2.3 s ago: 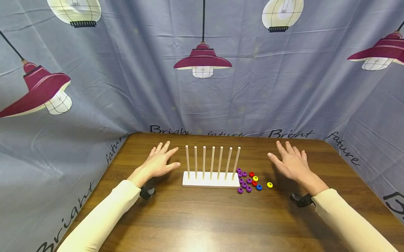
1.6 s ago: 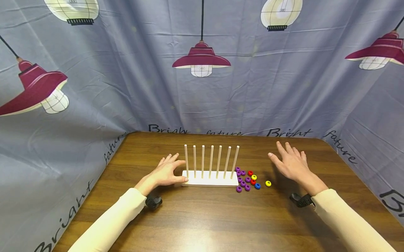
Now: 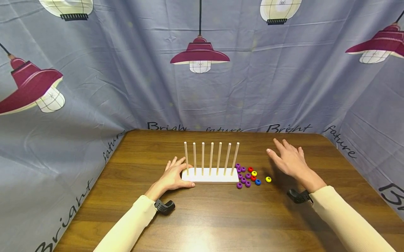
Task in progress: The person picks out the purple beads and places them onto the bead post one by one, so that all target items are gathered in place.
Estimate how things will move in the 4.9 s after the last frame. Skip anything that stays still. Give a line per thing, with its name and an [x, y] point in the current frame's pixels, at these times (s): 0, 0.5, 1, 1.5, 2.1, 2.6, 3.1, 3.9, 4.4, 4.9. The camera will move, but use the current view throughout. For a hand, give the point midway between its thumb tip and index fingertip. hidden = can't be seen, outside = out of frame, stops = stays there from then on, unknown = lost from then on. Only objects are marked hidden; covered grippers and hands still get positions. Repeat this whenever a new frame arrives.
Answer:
right hand: [275, 145] [273, 147] [266, 155] [254, 164] [248, 168] [247, 169] [246, 170] [247, 169] [248, 167] [248, 163]

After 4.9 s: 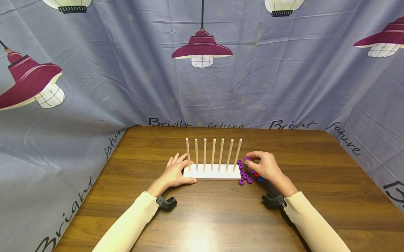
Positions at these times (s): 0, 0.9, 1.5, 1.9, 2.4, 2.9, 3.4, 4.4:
purple bead: [247, 159] [247, 150] [247, 140] [246, 136] [243, 136] [241, 137] [240, 137] [240, 142]
right hand: [251, 160] [250, 151] [250, 142] [249, 137] [247, 136] [244, 138] stops

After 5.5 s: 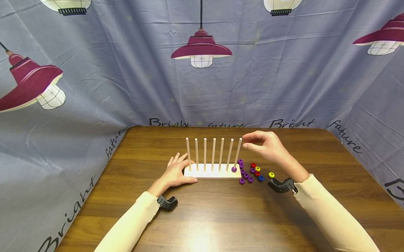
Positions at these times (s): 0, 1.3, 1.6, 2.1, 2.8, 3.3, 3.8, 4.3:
right hand: [248, 142] [261, 178] [259, 182] [258, 182] stops

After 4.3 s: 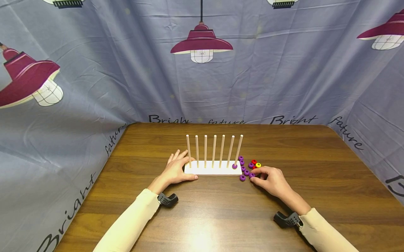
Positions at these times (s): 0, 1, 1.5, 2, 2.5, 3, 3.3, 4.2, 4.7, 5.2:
purple bead: [252, 176] [253, 174] [253, 174] [253, 172] [252, 163] [251, 152] [249, 145] [247, 132] [243, 133] [242, 135]
right hand: [256, 177] [256, 176] [256, 176] [257, 174] [255, 164] [254, 154] [253, 147] [250, 134] [247, 134] [246, 136]

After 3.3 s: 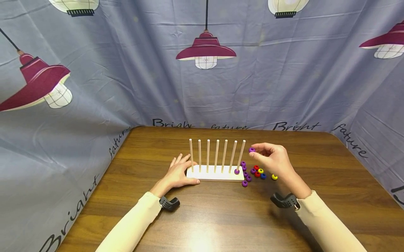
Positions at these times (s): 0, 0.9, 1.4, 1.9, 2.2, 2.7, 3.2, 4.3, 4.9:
purple bead: [252, 150] [249, 137] [246, 138] [245, 140] [244, 141] [242, 149] [237, 169] stops
right hand: [255, 151] [253, 139] [250, 139] [248, 141] [248, 143] [248, 142] [248, 142] [254, 155] [254, 168]

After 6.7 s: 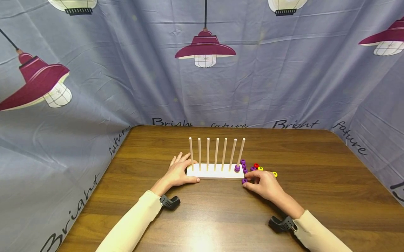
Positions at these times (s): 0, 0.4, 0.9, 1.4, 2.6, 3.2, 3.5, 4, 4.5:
purple bead: [244, 181] [245, 181] [245, 181] [245, 181] [248, 175] [248, 174] [249, 172] [250, 167] [250, 160]
right hand: [249, 183] [249, 183] [249, 183] [249, 183] [251, 178] [251, 177] [252, 175] [253, 169] [253, 162]

